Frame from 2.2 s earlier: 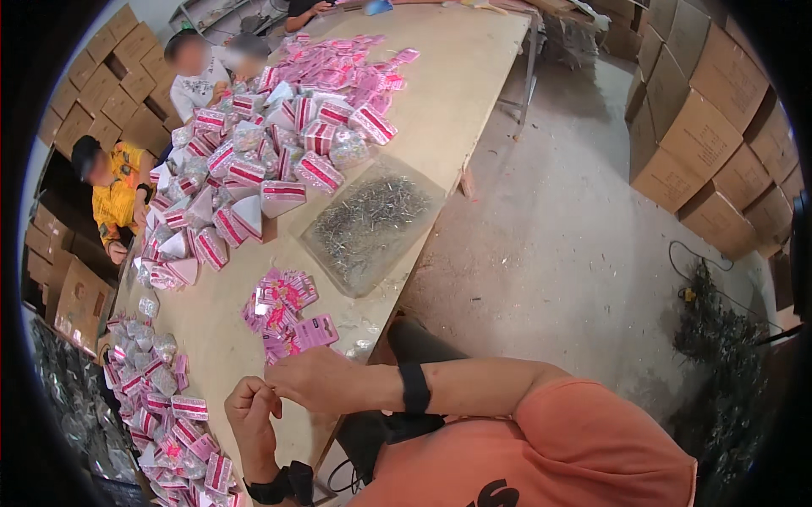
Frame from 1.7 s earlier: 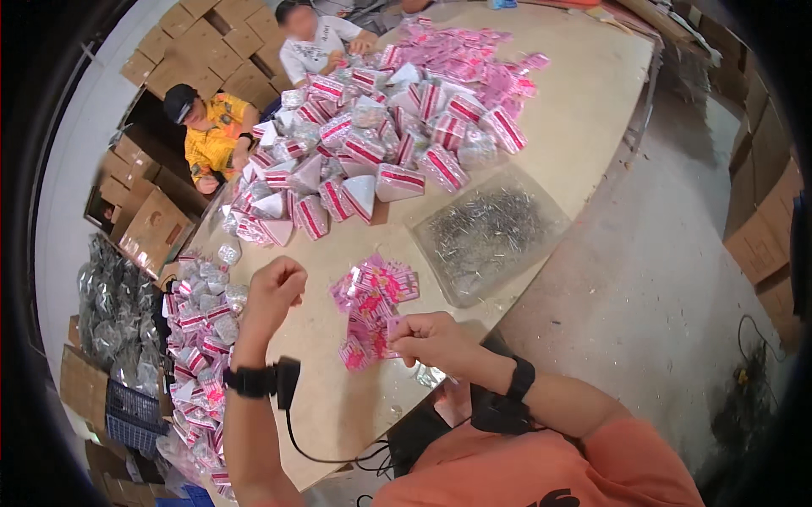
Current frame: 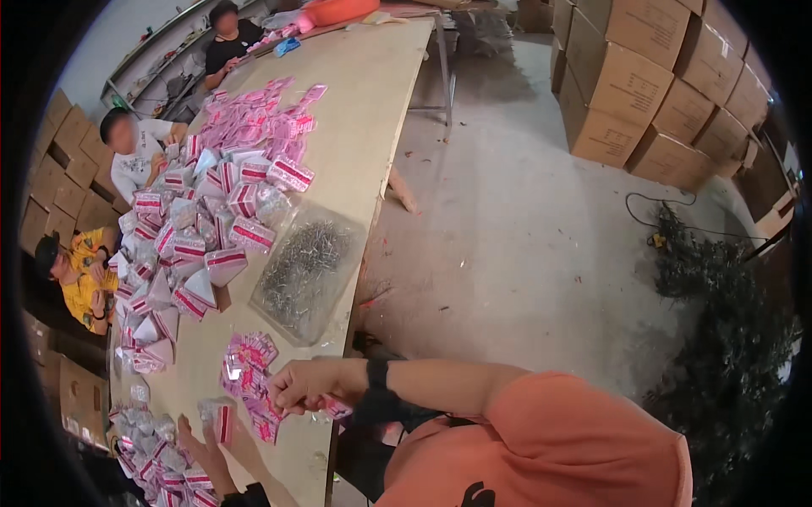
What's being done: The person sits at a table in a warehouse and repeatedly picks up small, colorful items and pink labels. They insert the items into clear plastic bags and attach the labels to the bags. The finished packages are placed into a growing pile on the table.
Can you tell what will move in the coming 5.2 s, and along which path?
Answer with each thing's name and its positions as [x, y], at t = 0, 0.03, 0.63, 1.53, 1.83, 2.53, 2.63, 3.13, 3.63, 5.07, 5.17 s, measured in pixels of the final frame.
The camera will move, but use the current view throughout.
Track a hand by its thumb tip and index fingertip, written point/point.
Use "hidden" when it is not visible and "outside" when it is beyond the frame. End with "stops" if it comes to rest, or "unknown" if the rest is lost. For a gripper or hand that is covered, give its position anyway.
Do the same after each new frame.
bagged cake-slice toy with sprinkles: [218, 420] [218, 423] [213, 427] [242, 462] [242, 470] [244, 475] [244, 471] [250, 465] [251, 465] [233, 464] [233, 464]
pink label tag: [334, 407] [334, 408] [334, 409] [317, 442] hidden hidden hidden hidden hidden hidden hidden
left hand: [206, 432]/[186, 425] [204, 429]/[186, 422] [224, 434]/[198, 424] [254, 471]/[246, 458] [253, 482]/[239, 465] [260, 487]/[237, 474] [261, 483]/[237, 470] [263, 477]/[243, 463] [262, 477]/[245, 464] outside unknown
right hand: [279, 408]/[285, 413] [279, 408]/[284, 413] [281, 409]/[287, 413] [273, 432]/[273, 433] [261, 481]/[256, 479] [257, 500]/[248, 496] [260, 495]/[251, 491] [268, 490]/[262, 487] [272, 485]/[265, 481] [264, 455]/[262, 457] [261, 449]/[256, 453]

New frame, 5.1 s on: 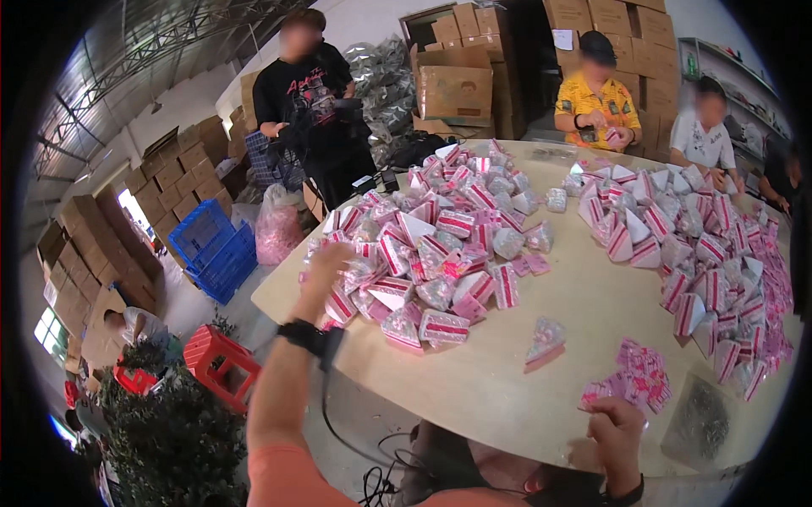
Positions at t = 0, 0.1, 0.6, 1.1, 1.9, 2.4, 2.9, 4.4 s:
pile of labelled cake-slice packages: [429, 247] [429, 247] [429, 247] [415, 240] [436, 234] [440, 234] [450, 238] [455, 236]
left hand: [339, 256]/[347, 254] [287, 238]/[292, 242] [286, 223]/[283, 224] [347, 218]/[342, 217] [386, 213]/[366, 209] [390, 203]/[382, 197] [417, 199]/[409, 192] [407, 228]/[400, 218]
right hand: [593, 415]/[589, 411] [595, 409]/[589, 402] [494, 286]/[494, 291] [469, 264]/[469, 264] [493, 254]/[494, 257] [507, 270]/[505, 271] [511, 274]/[512, 278] [510, 268]/[510, 272]

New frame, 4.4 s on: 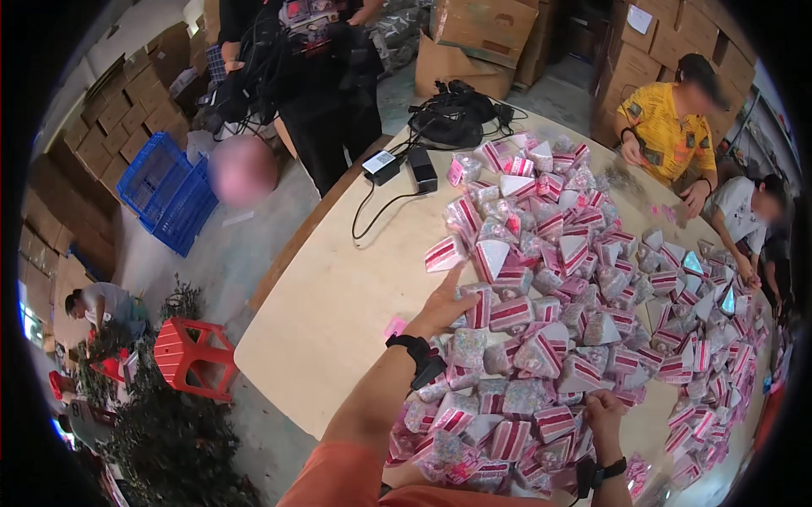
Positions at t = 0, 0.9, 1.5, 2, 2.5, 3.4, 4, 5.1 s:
pile of labelled cake-slice packages: [533, 317] [527, 309] [515, 332] [542, 332] [538, 339] [529, 358] [559, 355] [553, 369]
left hand: [477, 299]/[459, 264] [458, 267]/[440, 246] [382, 378]/[362, 349] [439, 339]/[422, 309] [379, 364]/[370, 338] [358, 421]/[336, 398] [367, 444]/[361, 411] outside/[487, 505]
right hand: [591, 398]/[588, 401] [594, 396]/[590, 400] [594, 398]/[590, 402] [599, 421]/[593, 426] [608, 426]/[603, 430] [609, 431]/[605, 435] [606, 446]/[600, 452] [603, 484]/[600, 484]

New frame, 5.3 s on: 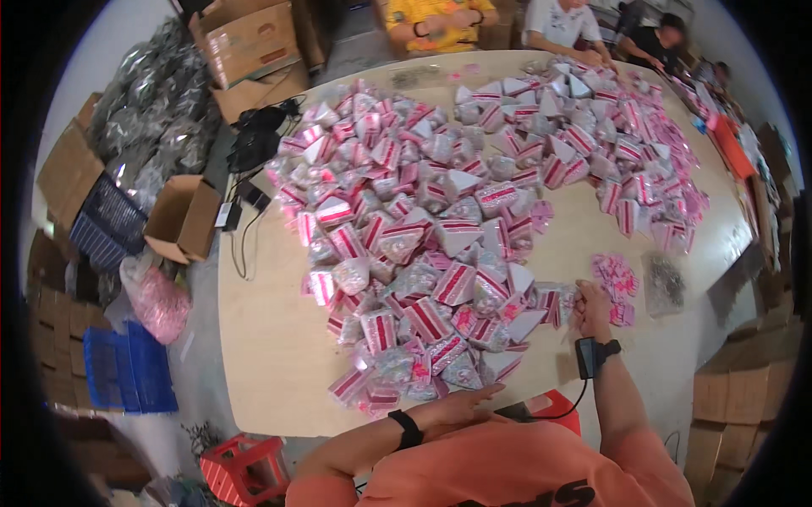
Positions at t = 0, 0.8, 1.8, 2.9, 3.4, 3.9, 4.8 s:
pink label tag: hidden hidden hidden hidden [580, 259] [613, 339] [636, 321]
pile of labelled cake-slice packages: [409, 247] [381, 241] [387, 215] [377, 221] [370, 237] stops
left hand: [493, 417]/[500, 387] [406, 408]/[411, 382] [550, 297]/[550, 279] [505, 295]/[501, 275] [515, 316]/[514, 300] [523, 363]/[525, 351] [472, 327]/[454, 307]
right hand: [580, 284]/[577, 284] [475, 282]/[473, 284] [545, 185]/[542, 183] [476, 172]/[473, 172] [569, 215]/[561, 215] [618, 295]/[610, 293] [624, 280]/[616, 282]

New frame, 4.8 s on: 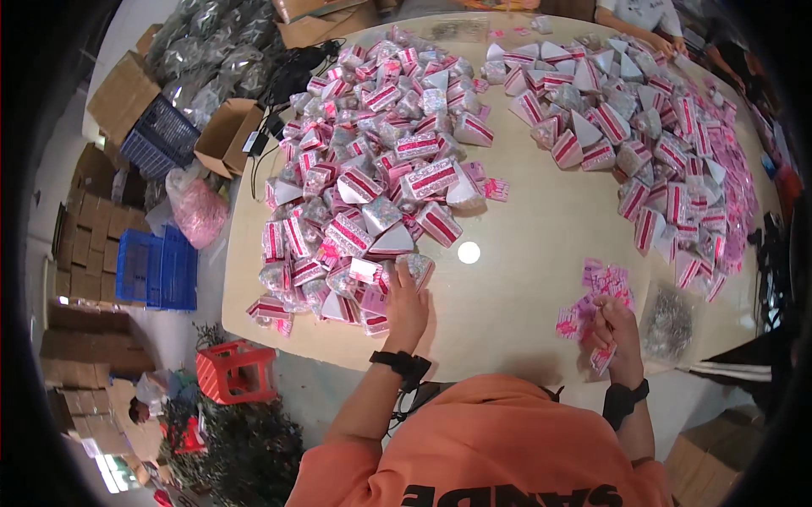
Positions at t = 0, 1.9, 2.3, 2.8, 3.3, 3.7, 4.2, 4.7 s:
bagged cake-slice toy with sprinkles: [414, 270] [441, 256] [427, 191] [470, 229] [478, 228] [472, 227] [481, 233] [485, 236]
left hand: [423, 290]/[407, 264] [423, 239]/[450, 232] [389, 183]/[434, 156] [493, 264]/[455, 200] [502, 269]/[440, 194] [497, 265]/[433, 194] [509, 268]/[445, 200] [515, 269]/[450, 205]
right hand: [607, 304]/[597, 303] [557, 290]/[546, 290] [565, 201]/[545, 185] [553, 277]/[545, 255] [531, 285]/[522, 261] [517, 273]/[510, 255] [523, 265]/[519, 258] [526, 269]/[522, 258]

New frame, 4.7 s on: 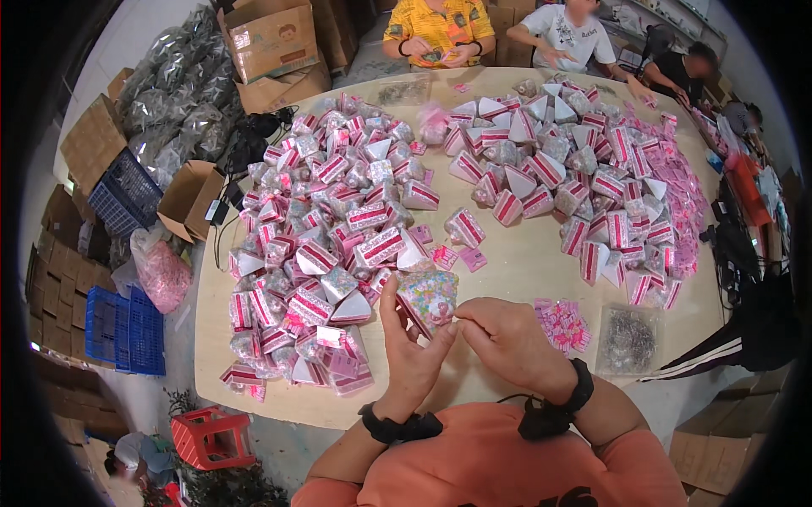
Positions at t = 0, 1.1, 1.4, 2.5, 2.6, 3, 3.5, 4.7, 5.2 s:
bagged cake-slice toy with sprinkles: [428, 300] [429, 304] [430, 305] [430, 312] [432, 311] [432, 309] [431, 314] stops
pink label tag: hidden hidden hidden hidden hidden hidden hidden [488, 371] [479, 357]
left hand: [458, 325]/[395, 276] [449, 326]/[400, 284] [449, 329]/[404, 286] [446, 330]/[414, 291] [447, 327]/[414, 290] [448, 324]/[416, 289] [447, 331]/[420, 294] [446, 338]/[423, 298] [449, 334]/[412, 297]

